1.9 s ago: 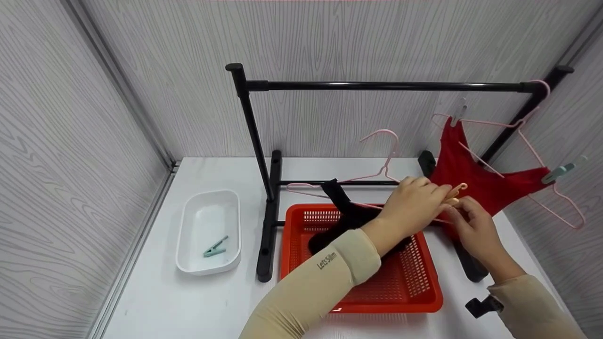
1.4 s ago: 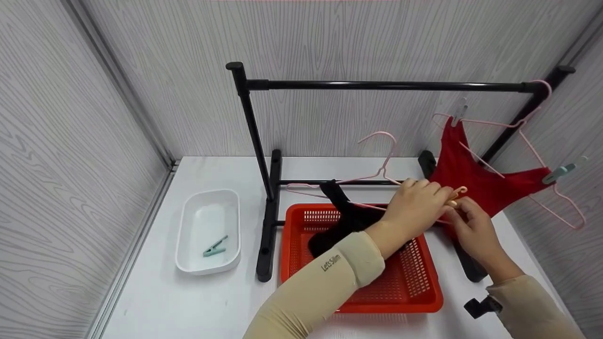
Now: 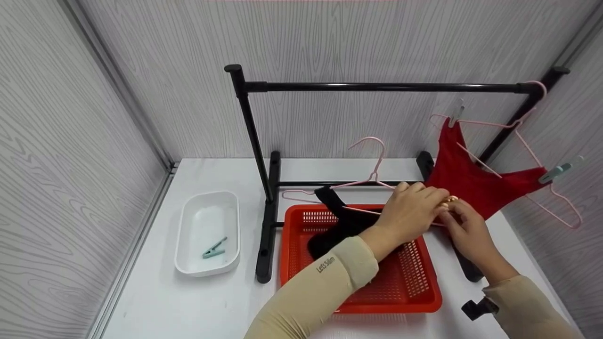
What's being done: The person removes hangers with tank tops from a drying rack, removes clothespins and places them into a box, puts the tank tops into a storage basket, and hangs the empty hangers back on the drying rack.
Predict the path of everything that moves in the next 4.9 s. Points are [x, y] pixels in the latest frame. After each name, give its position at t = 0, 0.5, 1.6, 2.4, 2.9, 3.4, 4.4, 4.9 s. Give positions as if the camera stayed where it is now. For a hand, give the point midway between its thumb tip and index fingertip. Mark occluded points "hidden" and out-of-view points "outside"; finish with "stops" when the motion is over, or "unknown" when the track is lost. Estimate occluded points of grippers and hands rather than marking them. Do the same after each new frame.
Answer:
yellow clothespin: [449, 201] [446, 199] [435, 195] [401, 193] [355, 191] [310, 195] [231, 206] [219, 215]
pink wire hanger: [371, 183] [370, 184] [374, 184] [379, 181] [384, 183] stops
black tank top: [348, 227] [347, 228] [347, 229] [371, 250] [362, 242] stops
left hand: [441, 198] [441, 197] [434, 194] [401, 192] [357, 188] [310, 191] [233, 201] [218, 211]

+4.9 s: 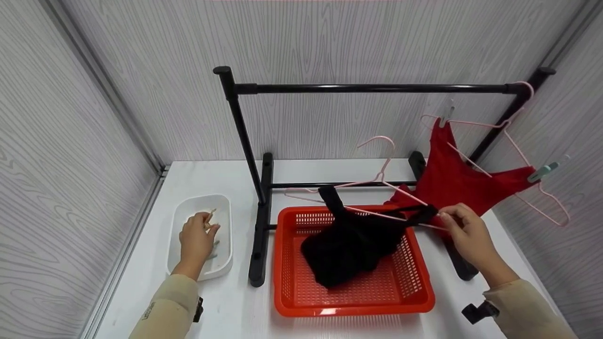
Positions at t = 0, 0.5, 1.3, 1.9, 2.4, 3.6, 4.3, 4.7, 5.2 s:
yellow clothespin: [210, 218] [209, 225] [205, 234] [204, 235] hidden [202, 243] stops
left hand: [209, 215] [208, 224] [202, 234] [200, 233] [202, 222] [259, 187] [289, 182] [306, 182] [319, 184]

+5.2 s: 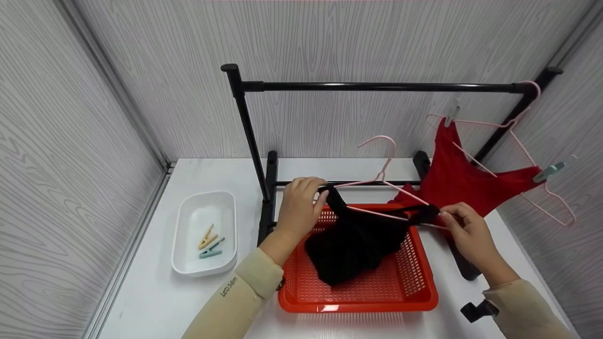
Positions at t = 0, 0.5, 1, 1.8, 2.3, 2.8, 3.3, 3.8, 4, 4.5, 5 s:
left hand: [324, 182] [325, 186] [319, 189] [296, 185] [285, 187] [286, 196] [293, 209] [303, 223] [310, 230] [319, 239] [316, 236]

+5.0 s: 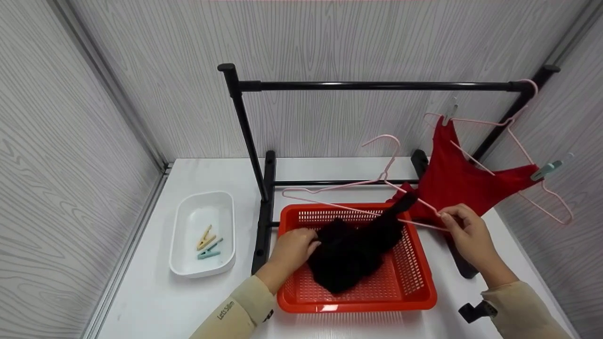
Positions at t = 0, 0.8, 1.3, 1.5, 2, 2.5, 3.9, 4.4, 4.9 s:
pink wire hanger: [382, 182] [381, 183] [380, 183] [380, 183] [379, 184] [376, 186] [369, 184] stops
left hand: [315, 236] [316, 220] [315, 201] [315, 195] [318, 190] [321, 188] [316, 191] stops
right hand: [434, 211] [434, 212] [433, 211] [432, 211] [432, 212] [430, 211] [425, 198] [408, 187] [395, 190]

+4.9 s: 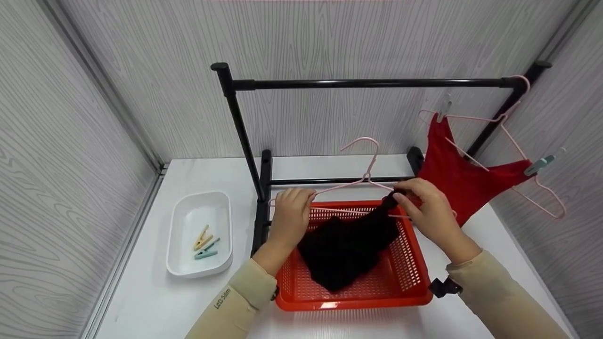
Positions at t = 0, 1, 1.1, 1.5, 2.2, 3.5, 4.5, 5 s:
pink wire hanger: [366, 183] [356, 182] [353, 181] [351, 182] [343, 180] [332, 176] stops
left hand: [312, 189] [304, 191] [303, 191] [299, 190] [292, 188] [283, 187] stops
right hand: [390, 188] [398, 187] [401, 186] [414, 185] [427, 190] [428, 194] [425, 199] [406, 205]

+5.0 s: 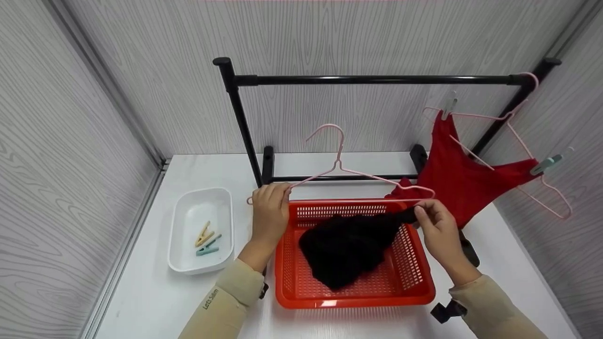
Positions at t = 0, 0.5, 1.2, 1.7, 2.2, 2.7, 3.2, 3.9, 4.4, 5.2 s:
right hand: [410, 203] [392, 208] [380, 223] [379, 237] [380, 237] [382, 228] [389, 216] [414, 188] [407, 188] [408, 190]

